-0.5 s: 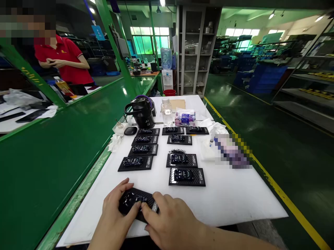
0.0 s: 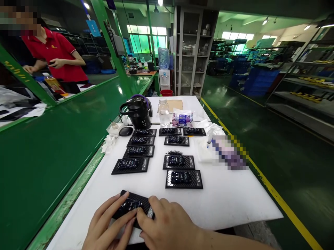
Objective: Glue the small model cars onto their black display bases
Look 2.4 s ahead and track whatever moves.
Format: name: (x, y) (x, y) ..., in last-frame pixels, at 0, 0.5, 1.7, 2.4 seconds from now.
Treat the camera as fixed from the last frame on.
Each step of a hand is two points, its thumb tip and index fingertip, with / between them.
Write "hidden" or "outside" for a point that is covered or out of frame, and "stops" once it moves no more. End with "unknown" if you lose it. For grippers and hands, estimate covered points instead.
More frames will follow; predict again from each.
left hand: (128, 217)/(137, 210) (125, 209)/(127, 201) (128, 204)/(128, 190) (127, 217)/(133, 188)

